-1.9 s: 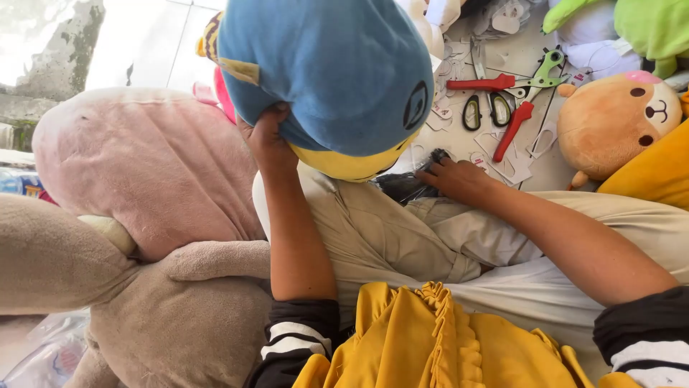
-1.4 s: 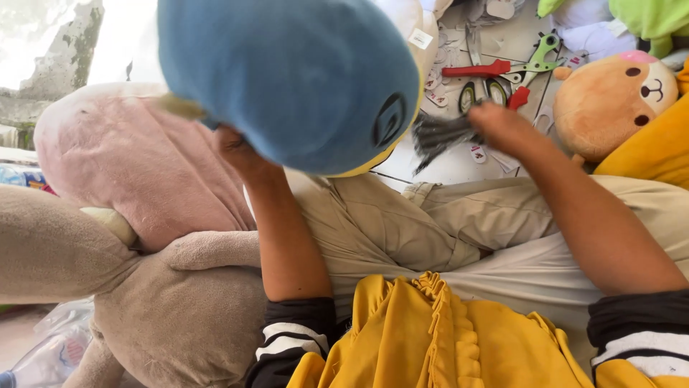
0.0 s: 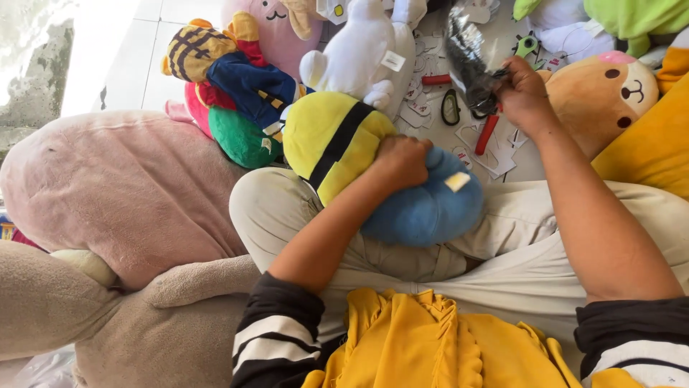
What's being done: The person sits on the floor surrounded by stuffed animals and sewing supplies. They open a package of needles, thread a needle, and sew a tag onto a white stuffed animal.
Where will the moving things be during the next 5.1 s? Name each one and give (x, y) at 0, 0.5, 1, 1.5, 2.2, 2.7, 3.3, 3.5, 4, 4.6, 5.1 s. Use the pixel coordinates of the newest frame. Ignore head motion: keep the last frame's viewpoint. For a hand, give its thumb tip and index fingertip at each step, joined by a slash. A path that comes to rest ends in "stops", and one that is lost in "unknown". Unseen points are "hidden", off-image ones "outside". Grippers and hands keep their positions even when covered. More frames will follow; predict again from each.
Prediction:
blue and yellow Minion plush: (382, 172) (380, 170) (380, 170) (380, 170) (380, 170) (380, 170) (380, 170) (380, 170) (380, 170) (380, 170) (417, 152)
clear bag of black tag strings: (470, 63) (420, 110) (398, 96) (399, 100) (404, 103) (417, 108) (433, 115) (433, 117) (433, 113) (425, 99) (251, 79)
white oval paper tag: hidden hidden hidden hidden hidden (490, 114) (547, 87) (493, 98) (494, 118) (493, 124) hidden
left hand: (420, 166)/(425, 155) (435, 121)/(404, 86) (401, 98)/(359, 82) (406, 102)/(364, 82) (410, 105)/(367, 82) (427, 108)/(391, 81) (451, 123)/(414, 102) (451, 124)/(418, 102) (452, 128)/(414, 99) (427, 105)/(394, 84) (229, 98)/(184, 86)
right hand: (492, 84)/(492, 76) (443, 121)/(437, 107) (486, 122)/(502, 101) (449, 166)/(446, 149) (456, 156)/(459, 150) (487, 107)/(491, 110) (561, 97)/(553, 73) (482, 141)/(493, 90) (479, 125)/(486, 111) (460, 160)/(486, 127) (489, 156)/(500, 116)

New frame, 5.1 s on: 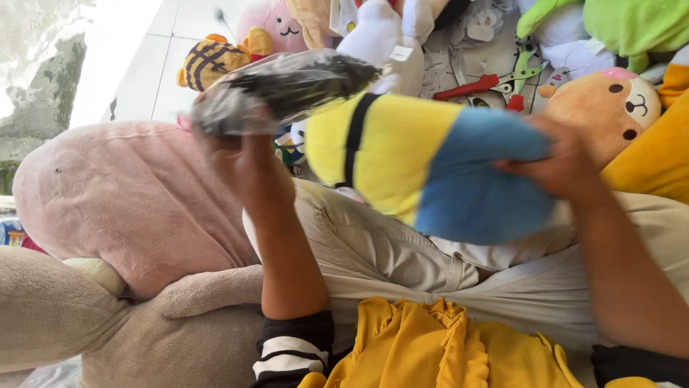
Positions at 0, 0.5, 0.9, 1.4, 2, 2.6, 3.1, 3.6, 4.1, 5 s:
blue and yellow Minion plush: (433, 164) (490, 88) (538, 25) (546, 41) stops
clear bag of black tag strings: (282, 91) (411, 140) (438, 149) (433, 150) (434, 149) (433, 150) (438, 150) (440, 149) (440, 153) (445, 160)
white oval paper tag: hidden hidden hidden (587, 79) (497, 117) (501, 121) (497, 122) (493, 116) (502, 117) (479, 138)
left hand: (261, 108)/(217, 96) (405, 138)/(377, 113) (447, 145)/(412, 135) (441, 138)/(406, 130) (443, 139)/(407, 131) (446, 145)/(405, 133) (451, 151)/(409, 132) (453, 149)/(413, 133) (454, 155)/(417, 134) (463, 174)/(464, 124)

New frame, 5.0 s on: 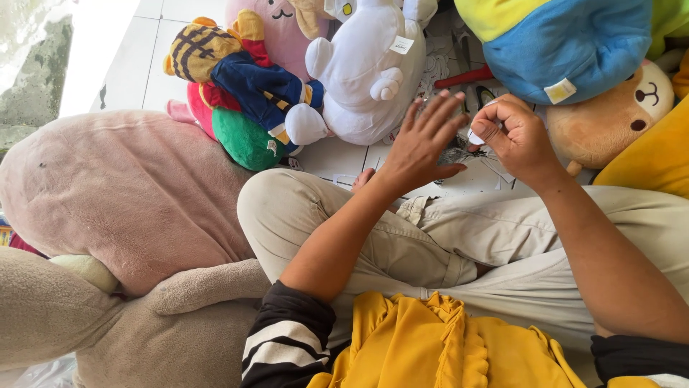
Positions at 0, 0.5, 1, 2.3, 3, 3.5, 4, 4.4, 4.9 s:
clear bag of black tag strings: (444, 154) (448, 153) (450, 157) (451, 160) (454, 160) (448, 161) (461, 156) (453, 158) (454, 156)
white oval paper tag: (479, 134) (516, 106) (497, 121) (487, 118) (479, 123) (510, 107) (512, 110) (506, 113) (492, 127)
left hand: (463, 168)/(464, 117) (462, 157)/(452, 143) (465, 172)/(451, 148) (464, 172)/(441, 142) (468, 171)/(455, 140) (465, 175)/(469, 140) (461, 152)/(456, 141) (463, 161)/(455, 140) (460, 154)/(451, 136)
right hand: (475, 120)/(479, 130) (517, 91)/(519, 103) (491, 112)/(494, 124) (490, 128)/(473, 127) (467, 132)/(466, 137) (507, 109)/(497, 111) (511, 112)/(507, 114) (494, 114)/(501, 118) (482, 132)/(485, 135)

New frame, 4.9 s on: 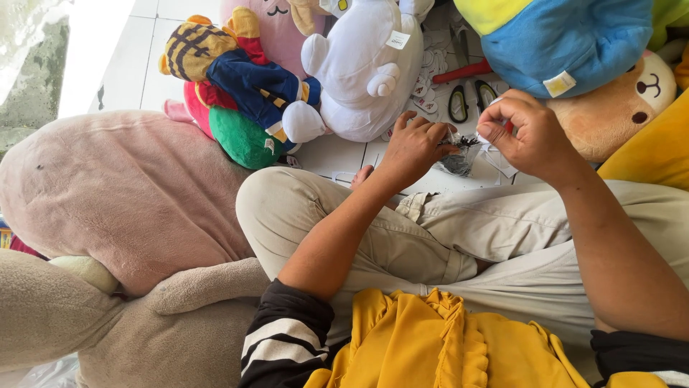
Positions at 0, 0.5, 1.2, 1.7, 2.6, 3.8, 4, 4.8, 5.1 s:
white oval paper tag: (490, 121) (491, 114) (504, 103) (514, 103) (508, 114) (487, 114) (480, 121) (496, 116) (485, 118)
left hand: (458, 149)/(449, 131) (448, 146)/(464, 131) (459, 138)/(454, 135) (460, 140)/(455, 138) (456, 136)/(454, 137) (459, 139)/(453, 138) (460, 143)/(454, 138) (460, 143)/(458, 135) (462, 143)/(461, 135)
right hand: (480, 126)/(483, 129) (486, 122)/(483, 121) (515, 114)/(503, 114) (516, 100)/(519, 107) (483, 140)/(496, 112) (480, 138)/(475, 112) (466, 132)/(468, 125) (499, 108)/(497, 117) (480, 121)/(479, 121)

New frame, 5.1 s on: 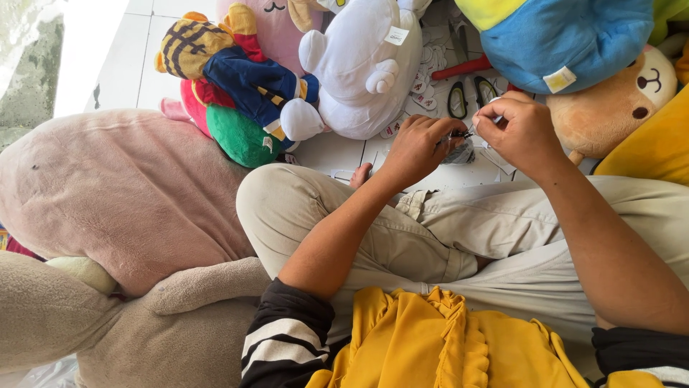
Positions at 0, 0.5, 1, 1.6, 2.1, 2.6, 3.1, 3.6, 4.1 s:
clear bag of black tag strings: (453, 144) (451, 146) (453, 143) (452, 139) (451, 145) (451, 145) (451, 139) (378, 142) (378, 142)
white oval paper tag: (484, 114) (487, 114) (486, 113) (490, 112) (487, 112) (519, 91) (559, 77) (532, 99) (540, 104)
thin black tag string: hidden hidden hidden hidden (473, 128) (517, 101) (552, 81) (523, 101) (515, 120)
left hand: (462, 140)/(461, 132) (464, 150)/(461, 133) (450, 138)/(458, 128) (453, 132)/(455, 119) (448, 138)/(458, 129) (448, 140)/(456, 129) (440, 137)/(455, 119) (374, 133)/(368, 90) (505, 119)/(521, 115)
right hand: (480, 118)/(478, 118) (478, 124)/(476, 124) (470, 125)/(473, 115) (476, 128)/(476, 120) (476, 112)/(476, 114) (518, 83)/(509, 93) (558, 67)/(556, 75) (519, 95)/(527, 96) (522, 122)/(525, 123)

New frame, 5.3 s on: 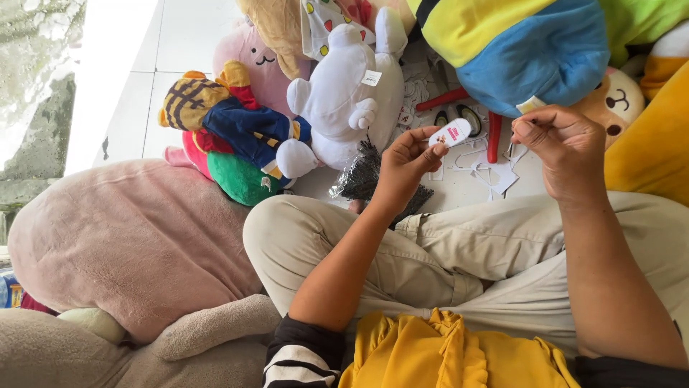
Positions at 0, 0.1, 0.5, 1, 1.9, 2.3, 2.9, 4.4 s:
white oval paper tag: (450, 135) (446, 129) (441, 130) (449, 137) (457, 146) (457, 150) (458, 158) hidden
thin black tag string: (518, 127) (523, 123) (524, 127) (454, 156) (474, 142) (477, 142) (467, 149) (469, 155)
left hand: (442, 147)/(440, 132) (439, 145)/(438, 130) (438, 140)/(428, 129) (446, 142)/(439, 141) (451, 151)/(454, 148) (454, 152)/(458, 141) (456, 152)/(460, 154) (462, 163)/(457, 163)
right hand: (520, 121)/(521, 121) (525, 117)/(526, 121) (525, 121)/(530, 121) (449, 154)/(454, 142) (479, 143)/(474, 132) (488, 142)/(482, 141) (476, 150)/(477, 150) (478, 158)/(481, 160)

